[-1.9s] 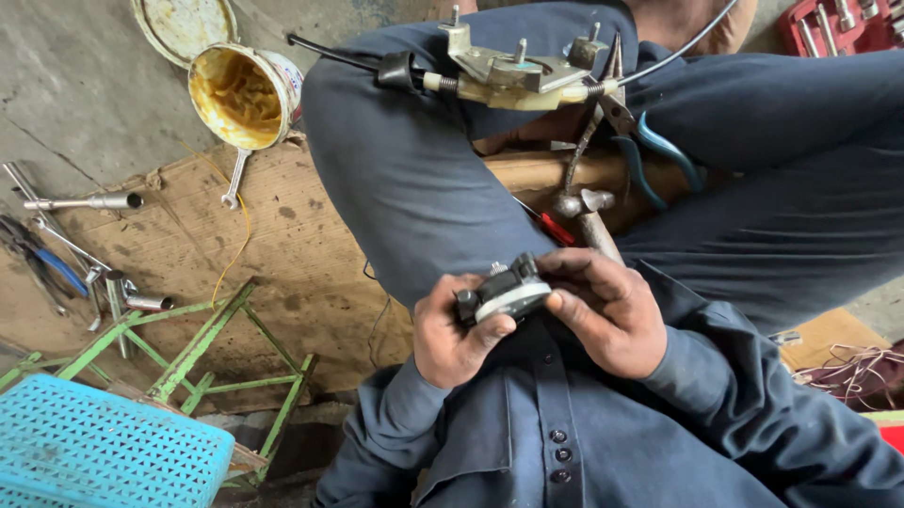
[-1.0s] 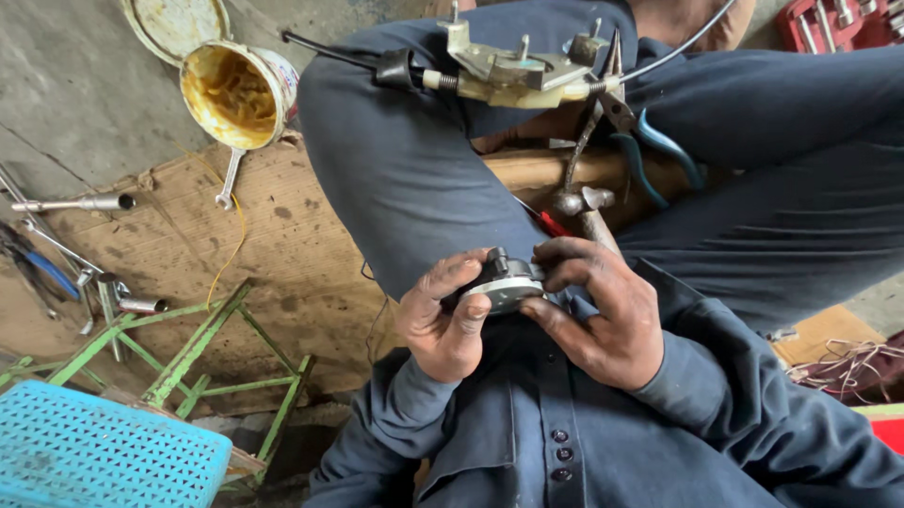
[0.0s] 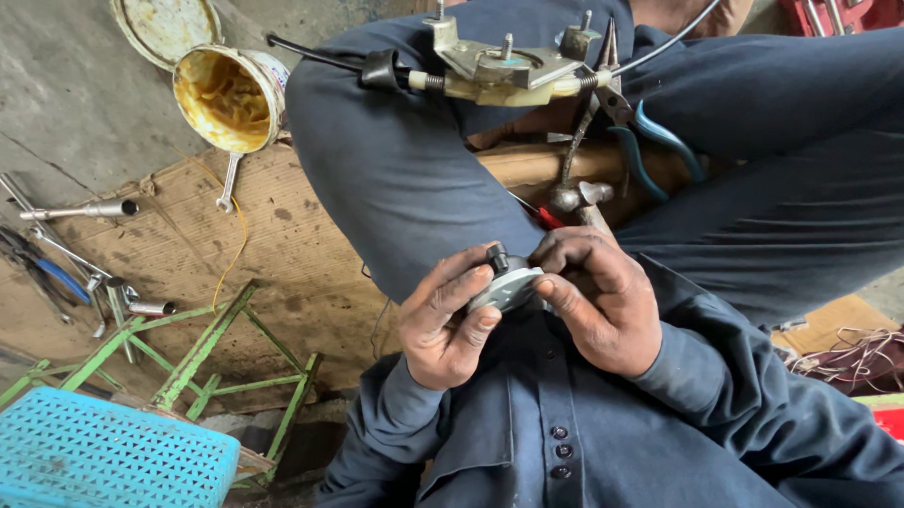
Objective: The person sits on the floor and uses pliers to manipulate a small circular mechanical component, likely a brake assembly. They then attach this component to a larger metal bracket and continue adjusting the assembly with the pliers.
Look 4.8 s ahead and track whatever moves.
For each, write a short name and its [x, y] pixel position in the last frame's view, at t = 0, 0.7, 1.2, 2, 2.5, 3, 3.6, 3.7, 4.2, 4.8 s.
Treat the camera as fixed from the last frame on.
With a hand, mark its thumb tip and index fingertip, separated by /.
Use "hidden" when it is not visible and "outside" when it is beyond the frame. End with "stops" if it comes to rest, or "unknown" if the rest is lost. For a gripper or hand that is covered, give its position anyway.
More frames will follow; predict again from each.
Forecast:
black and silver window gear motor: [508, 265] [526, 267] [571, 247] [537, 222] [509, 303] [537, 353] [543, 352] [543, 351] [562, 294] [540, 308]
round silver gear cover: [507, 289] [543, 283] [582, 261] [557, 226] [537, 225] [570, 292] [567, 275] [568, 273] [559, 274] [544, 326]
left hand: [497, 314]/[487, 269] [539, 318]/[509, 234] [561, 275]/[545, 228] [555, 241]/[522, 175] [509, 219]/[550, 182] [546, 264]/[584, 234] [546, 248]/[601, 223] [545, 251]/[592, 220] [539, 279]/[524, 235] [541, 344]/[518, 279]
right hand: [538, 285]/[548, 273] [554, 300]/[552, 249] [575, 268]/[584, 221] [563, 203]/[561, 177] [597, 305]/[585, 203] [610, 384]/[568, 276] [599, 279]/[580, 274] [599, 274]/[582, 274] [574, 286]/[591, 191] [575, 340]/[559, 280]

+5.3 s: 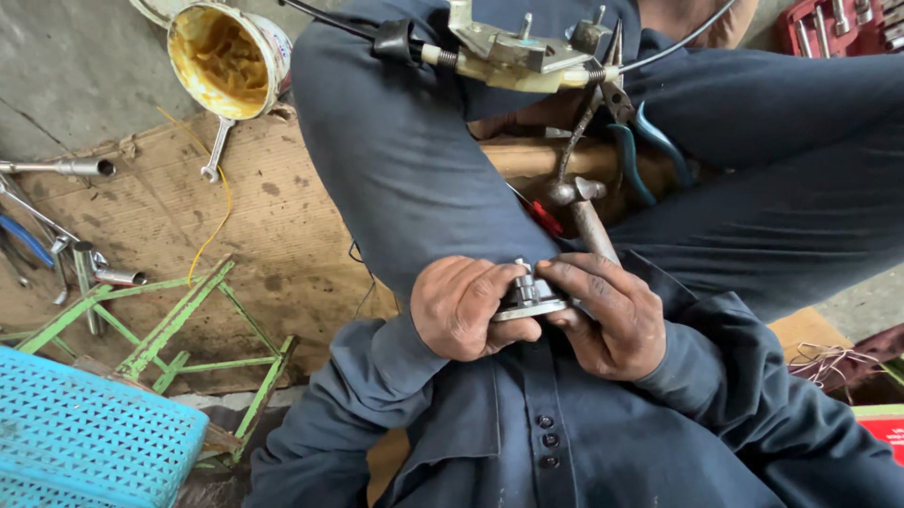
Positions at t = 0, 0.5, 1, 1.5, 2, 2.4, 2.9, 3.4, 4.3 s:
black and silver window gear motor: [525, 294] [503, 248] [496, 263] [495, 261] [494, 260] [465, 263] stops
round silver gear cover: [528, 310] [502, 255] [463, 249] [466, 253] [467, 249] [459, 251] [433, 299] [428, 306] [436, 302]
teal-handled needle-nose pliers: [629, 123] [629, 123] [629, 123] [629, 129] [583, 202] [503, 231] [539, 244] [523, 297] [540, 322]
left hand: [543, 332]/[516, 263] [545, 278]/[467, 225] [490, 254]/[431, 229] [497, 265]/[441, 237] [483, 253]/[449, 227] [457, 249]/[447, 238] [409, 269]/[423, 271] [399, 281]/[416, 285] [419, 300]/[422, 295]
right hand: [544, 306]/[550, 262] [560, 258]/[542, 242] [610, 182]/[630, 170] [637, 177]/[667, 151] [651, 236]/[616, 200] [522, 282]/[495, 229] [554, 288]/[532, 259] [585, 328]/[543, 292] [582, 349]/[567, 313]

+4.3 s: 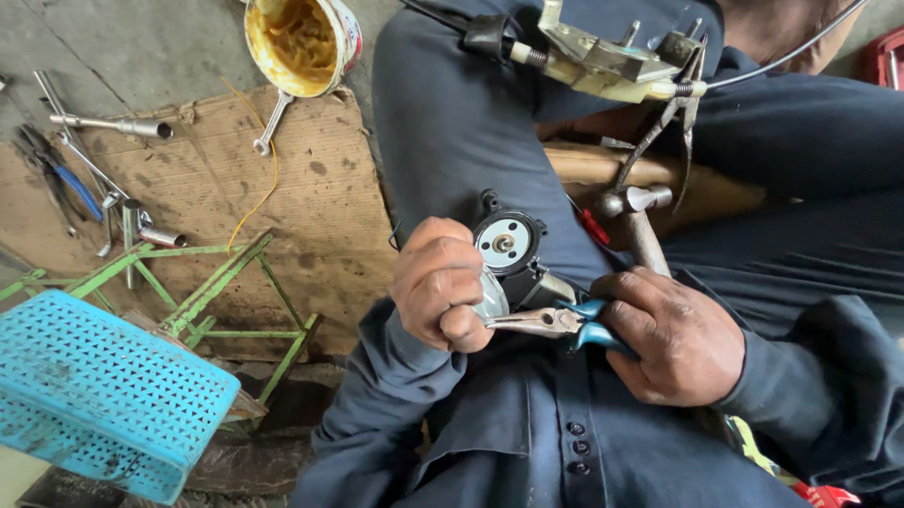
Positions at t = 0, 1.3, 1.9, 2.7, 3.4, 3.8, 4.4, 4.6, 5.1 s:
black and silver window gear motor: [518, 265] [518, 265] [515, 269] [500, 275] [556, 273] [598, 257] [604, 275] [614, 283] [622, 281]
round silver gear cover: [486, 294] [510, 260] [517, 235] [496, 292] [558, 218] [593, 206] [622, 280] [631, 290] [639, 291]
teal-handled needle-nose pliers: [578, 323] [693, 149] [679, 136] stops
left hand: [472, 290]/[470, 286] [485, 222]/[484, 185] [494, 246]/[459, 201] [472, 309]/[472, 256] [511, 217]/[523, 186] [566, 222]/[557, 177] [605, 317]/[578, 231] [616, 331]/[586, 240] [608, 311]/[594, 251]
right hand: [616, 354]/[605, 317] [666, 224]/[685, 189] [536, 240]/[542, 199] [520, 318]/[520, 271] [586, 216]/[558, 197] [615, 194]/[572, 199] [644, 302]/[635, 192] [634, 315]/[626, 216] [627, 314]/[642, 236]

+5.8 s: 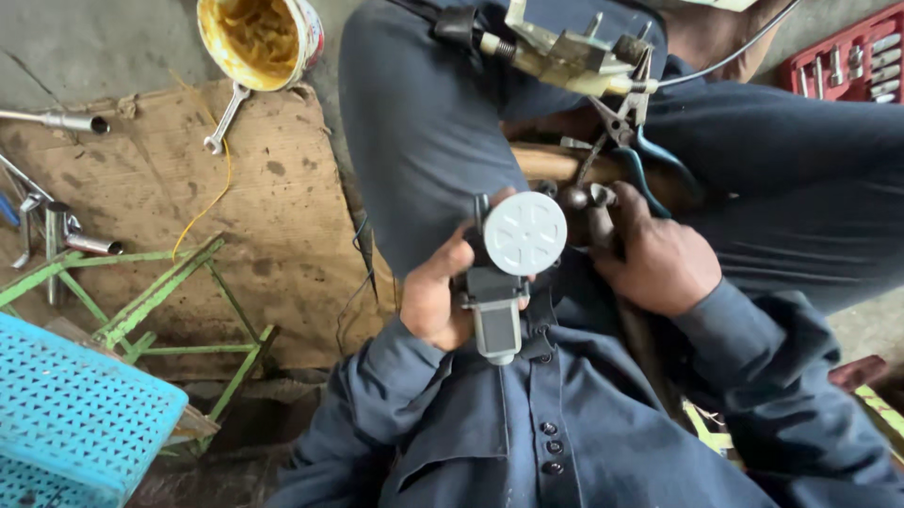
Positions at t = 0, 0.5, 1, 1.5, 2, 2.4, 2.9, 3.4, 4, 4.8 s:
black and silver window gear motor: [497, 284] [489, 229] [545, 225] [566, 233] [562, 254] [541, 246] [499, 237] [502, 262] [482, 225] [434, 214]
round silver gear cover: [524, 233] [491, 158] [545, 153] [580, 156] [585, 190] [558, 169] [510, 160] [508, 191] [454, 203] [433, 284]
teal-handled needle-nose pliers: [630, 143] [630, 143] [630, 143] [630, 143] [630, 143] [630, 143] [630, 143] [630, 143] [631, 139] [599, 309]
wooden-handled ball-peen hammer: [614, 261] [696, 240] [844, 267] [816, 259] [844, 293] [668, 243] [658, 264] [610, 261] stops
left hand: [459, 247]/[511, 201] [427, 180]/[465, 127] [484, 171]/[537, 158] [514, 166]/[577, 163] [568, 230]/[570, 164] [530, 206]/[547, 173] [471, 186]/[520, 154] [479, 186]/[534, 228] [429, 232]/[439, 167] [450, 273]/[427, 234]
right hand: [597, 256]/[624, 182] [684, 312]/[666, 234] [798, 336]/[807, 269] [753, 306]/[795, 238] [736, 318]/[788, 294] [673, 291]/[716, 231] [650, 325]/[687, 256] [616, 314]/[605, 270] [642, 172]/[655, 143] [617, 358]/[603, 315]

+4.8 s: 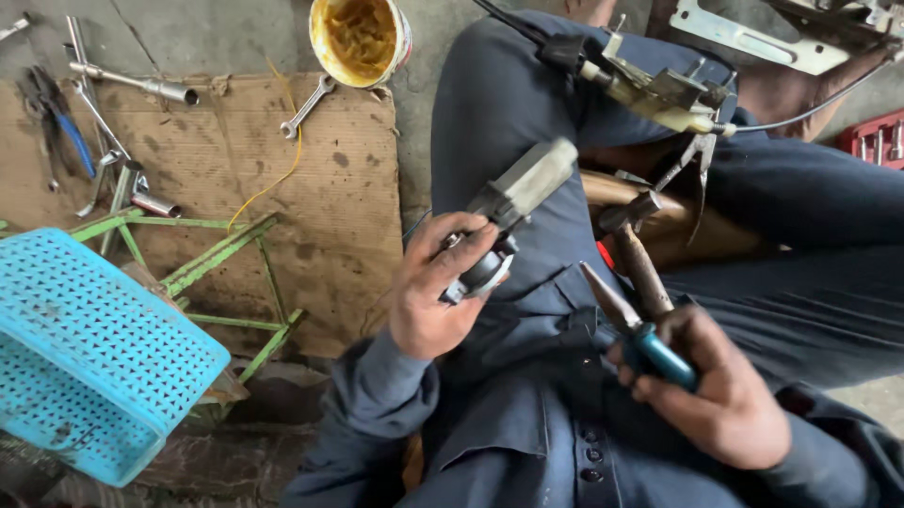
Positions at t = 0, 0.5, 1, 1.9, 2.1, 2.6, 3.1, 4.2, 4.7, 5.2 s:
black and silver window gear motor: [503, 214] [503, 192] [504, 192] [516, 199] [516, 201] [510, 189] [510, 189] [503, 189] [504, 187] [496, 183]
round silver gear cover: [490, 279] [499, 268] [498, 266] hidden hidden [507, 267] [504, 268] hidden [493, 254] [487, 239]
teal-handled needle-nose pliers: [637, 333] [583, 321] [577, 313] [594, 318] [618, 321] [595, 319] [593, 321] [622, 352] [609, 340] [673, 339]
left hand: [505, 273]/[497, 230] [499, 258]/[498, 219] [503, 258]/[499, 216] [516, 266]/[527, 239] [518, 266]/[528, 243] [495, 270]/[503, 210] [493, 285]/[500, 210] [487, 252]/[510, 220] [490, 261]/[497, 197] [480, 245]/[486, 183]
right hand: [648, 384]/[640, 340] [608, 376]/[575, 343] [604, 372]/[570, 343] [629, 376]/[590, 341] [647, 375]/[610, 332] [617, 369]/[582, 342] [629, 387]/[585, 358] [660, 411]/[641, 401] [628, 395]/[611, 380] [660, 429]/[649, 339]

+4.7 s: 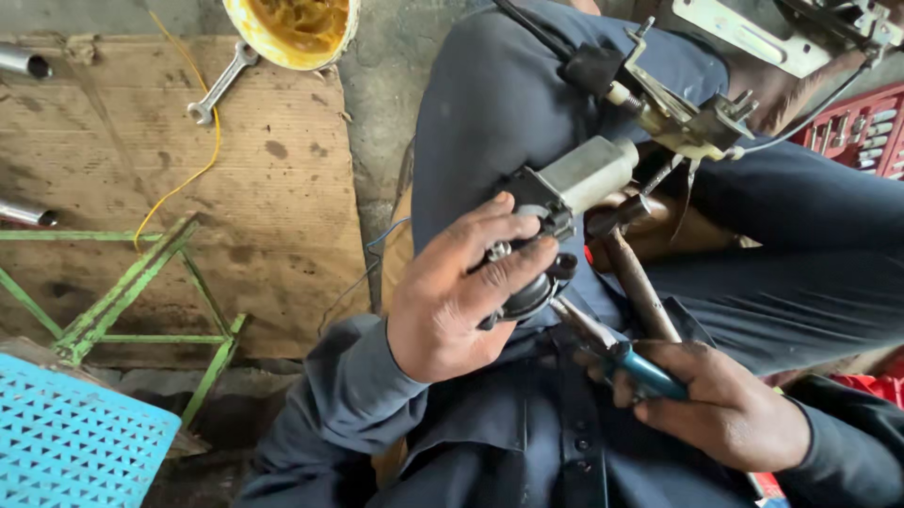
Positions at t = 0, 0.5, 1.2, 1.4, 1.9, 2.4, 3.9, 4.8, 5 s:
black and silver window gear motor: [544, 219] [539, 217] [545, 206] [544, 206] [540, 202] [539, 206] [514, 213] [533, 220] [540, 212]
round silver gear cover: [534, 306] [529, 290] [548, 292] [546, 292] [543, 288] [540, 294] [502, 302] [527, 293] [533, 285]
teal-handled needle-nose pliers: [619, 354] [702, 368] [516, 394] [536, 388] [601, 335] [606, 346] [610, 389] [603, 361] [627, 332]
left hand: [517, 301]/[552, 246] [507, 285]/[539, 229] [517, 286]/[558, 226] [520, 284]/[555, 229] [519, 280]/[551, 229] [517, 296]/[553, 236] [484, 296]/[525, 244] [513, 284]/[545, 233] [524, 275]/[553, 228]
right hand: [641, 410]/[621, 394] [692, 461]/[668, 360] [539, 459]/[540, 354] [570, 411]/[565, 357] [617, 403]/[590, 375] [624, 413]/[588, 383] [643, 453]/[636, 452] [609, 417]/[594, 386] [638, 377]/[636, 330]

